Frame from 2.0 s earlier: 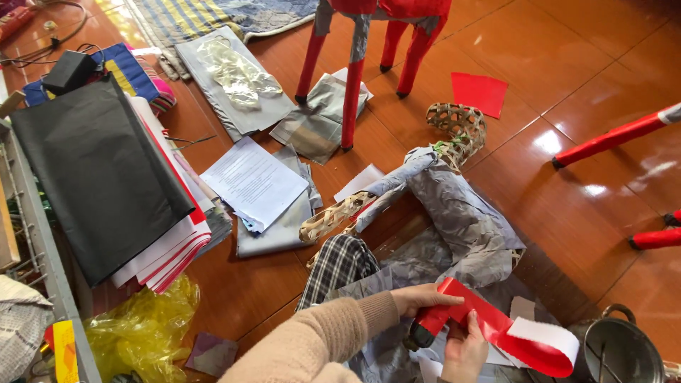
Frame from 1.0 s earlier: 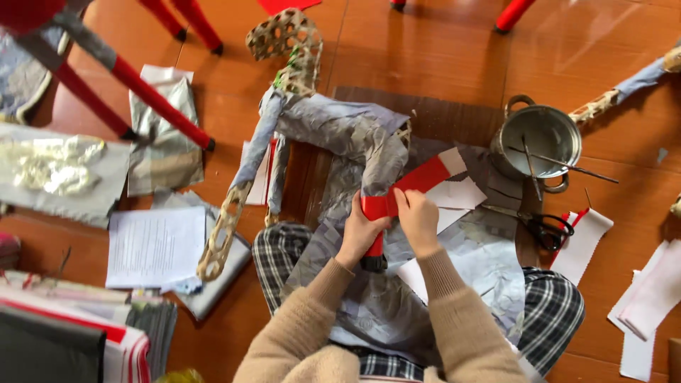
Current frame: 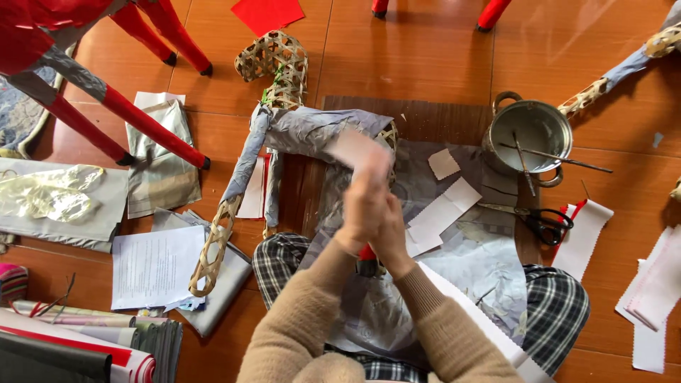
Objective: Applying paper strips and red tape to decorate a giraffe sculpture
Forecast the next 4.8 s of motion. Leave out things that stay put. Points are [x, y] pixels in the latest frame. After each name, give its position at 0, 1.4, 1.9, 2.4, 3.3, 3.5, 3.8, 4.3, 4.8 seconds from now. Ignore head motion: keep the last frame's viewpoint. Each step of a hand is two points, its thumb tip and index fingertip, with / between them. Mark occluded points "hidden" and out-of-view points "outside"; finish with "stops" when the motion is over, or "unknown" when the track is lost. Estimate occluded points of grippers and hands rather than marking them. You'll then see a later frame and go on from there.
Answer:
paper-covered woven bamboo giraffe sculpture: [319, 133] [310, 145] [311, 141] [308, 142] [325, 137] [326, 136] [326, 132] [335, 136] [333, 137]
red paper strip with white backing: [359, 154] [364, 203] [399, 198] [402, 204] [372, 204] [356, 198] [344, 186] [365, 184] [367, 176]
thin glue stick: [524, 163] [524, 163] [524, 163] [524, 163] [524, 163] [524, 163] [524, 163] [525, 146] [505, 163]
left hand: [381, 184]/[375, 161] [370, 215]/[354, 205] [362, 195]/[380, 203] [370, 217]/[360, 200] [392, 222]/[360, 188] [390, 222]/[357, 183] [336, 187]/[308, 166] [363, 186]/[351, 159] [367, 183]/[363, 166]
right hand: [365, 213]/[377, 191] [366, 233]/[365, 219] [408, 191]/[407, 187] [434, 194]/[436, 198] [369, 172]/[370, 189] [374, 173]/[368, 185] [377, 168]/[360, 190] [490, 166]/[490, 167] [497, 197]/[500, 183]

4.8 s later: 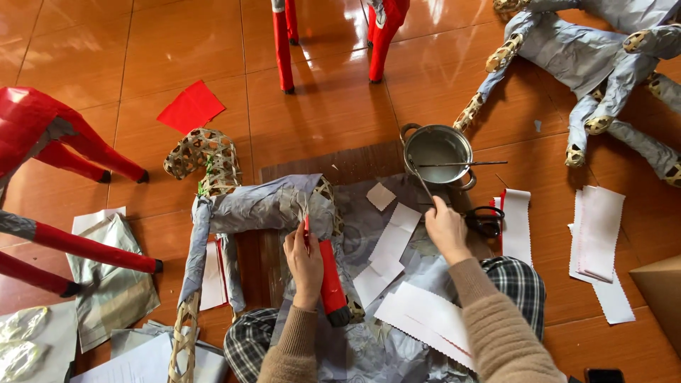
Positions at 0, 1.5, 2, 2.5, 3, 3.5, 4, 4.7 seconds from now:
paper-covered woven bamboo giraffe sculpture: [268, 205] [255, 208] [259, 208] [252, 208] [257, 208] [253, 209] [252, 211] [247, 192]
red paper strip with white backing: [311, 231] [297, 241] [299, 240] [305, 237] [309, 235] [303, 240] [304, 238] [293, 218]
thin glue stick: [422, 183] hidden hidden [462, 171] stops
left hand: [312, 237]/[304, 223] [308, 252]/[293, 225] [308, 254]/[298, 230] [269, 245]/[294, 225] [318, 245]/[303, 240] [316, 249]/[303, 238] [312, 254]/[294, 241] [108, 309]/[111, 302]
right hand: [431, 212]/[430, 199] [364, 256]/[346, 250] [392, 221]/[379, 210] [338, 230]/[344, 215] [315, 228]/[326, 231] [297, 219]/[313, 186] [315, 207]/[331, 187] [295, 261]/[292, 258]

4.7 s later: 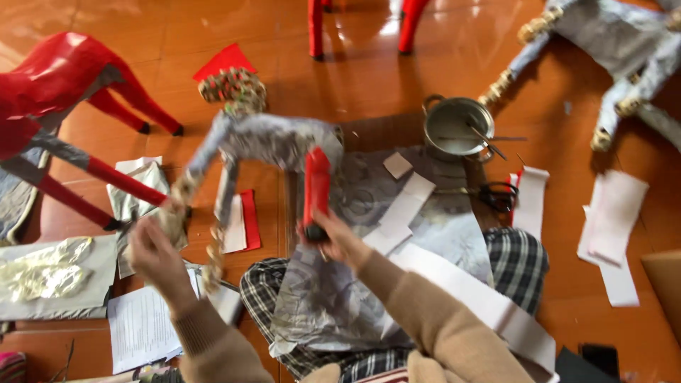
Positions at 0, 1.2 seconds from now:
paper-covered woven bamboo giraffe sculpture: [277, 140] [360, 115]
red paper strip with white backing: [317, 168] [406, 123]
left hand: [153, 225]/[156, 221] [315, 240]/[305, 233]
right hand: [315, 209]/[313, 208] [456, 214]/[453, 203]

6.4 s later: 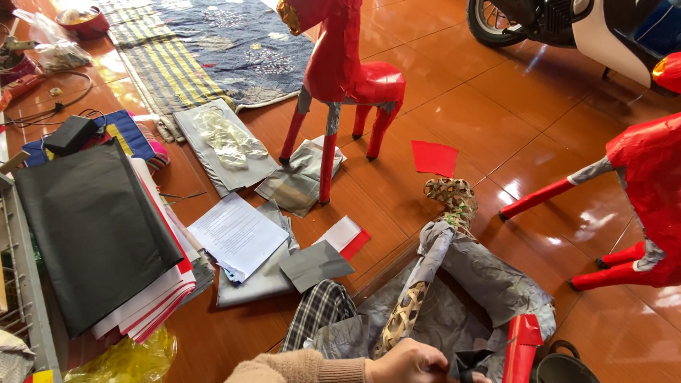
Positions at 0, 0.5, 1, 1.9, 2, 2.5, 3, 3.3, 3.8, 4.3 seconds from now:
black paper sheet: [468, 365] [480, 377] outside outside [401, 382] [398, 341] [402, 345] [412, 347] [411, 358] [411, 366]
small dark gray paper sheet: hidden [333, 229] [311, 253] [322, 256] stops
left hand: [446, 375]/[447, 371] [309, 234]/[304, 231] [297, 266]/[291, 259] [371, 352]/[376, 358] [372, 347]/[383, 359] [375, 335]/[390, 349] [407, 340]/[399, 341] [422, 330]/[414, 331] [429, 337]/[409, 314] [430, 340]/[409, 319]

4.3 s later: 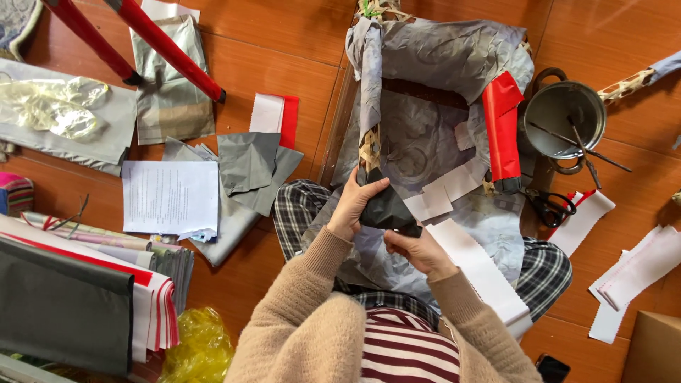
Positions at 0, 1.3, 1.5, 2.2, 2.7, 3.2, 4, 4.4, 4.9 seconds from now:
long red paper strip with white backing: [477, 266] [477, 266] [477, 266] [477, 266] [464, 238] [584, 222] [579, 242] [551, 170] [411, 200]
black paper sheet: [385, 207] [368, 202] [365, 201] [360, 199] [360, 200] [362, 200] [359, 202] [367, 200] [363, 214]
left hand: [389, 179]/[365, 163] [380, 177]/[367, 161] [381, 180]/[368, 163] [378, 185]/[369, 173] [378, 185]/[371, 171] [380, 184]/[372, 175] [377, 178]/[370, 179] [380, 173]/[374, 172] [310, 176]/[334, 177]
right hand: [383, 236]/[387, 218] [374, 191]/[380, 170] [386, 188]/[380, 167] [384, 210]/[396, 177] [465, 237]/[470, 230] [599, 222]/[592, 230] [520, 123]/[513, 121] [544, 155]/[529, 136] [364, 206]/[353, 190]

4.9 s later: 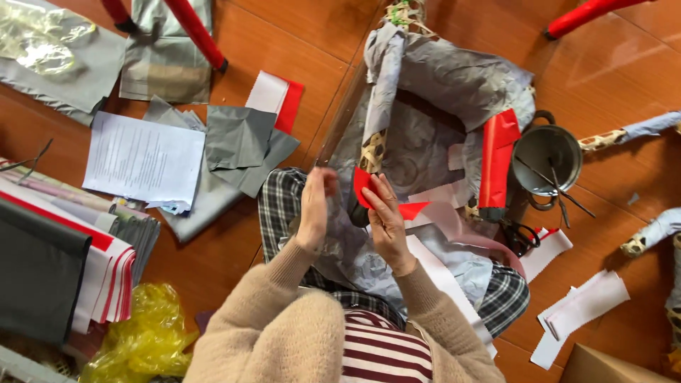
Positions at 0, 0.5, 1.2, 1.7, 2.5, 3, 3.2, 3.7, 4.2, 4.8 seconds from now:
paper-covered woven bamboo giraffe sculpture: [452, 77] [458, 78] [458, 78] [464, 84] [464, 82] [458, 80] [459, 77] [453, 79] [455, 80] [460, 81]
long red paper strip with white backing: [420, 211] [388, 201] [406, 200] [405, 200] [418, 222] [338, 165] [327, 121] [405, 174] [397, 176] [369, 173]
black paper sheet: [359, 211] [359, 211] [359, 211] [365, 222] [371, 224] [362, 218] [361, 217] [359, 213] [359, 217] [361, 219]
left hand: [319, 169]/[341, 174] [346, 182]/[346, 188] [350, 189]/[349, 179] [394, 206]/[362, 171] [389, 207]/[360, 173] [366, 193]/[354, 201] [365, 139]/[353, 135] [397, 176]/[376, 154] [390, 186]/[371, 162] [387, 188]/[354, 141]
right hand: [369, 209]/[362, 191] [394, 221]/[365, 235] [395, 198]/[406, 187] [396, 199]/[389, 206] [359, 168]/[358, 170] [356, 164]/[356, 165] [361, 173]/[384, 153] [390, 167]/[390, 182] [393, 174]/[389, 174] [358, 154]/[363, 157]

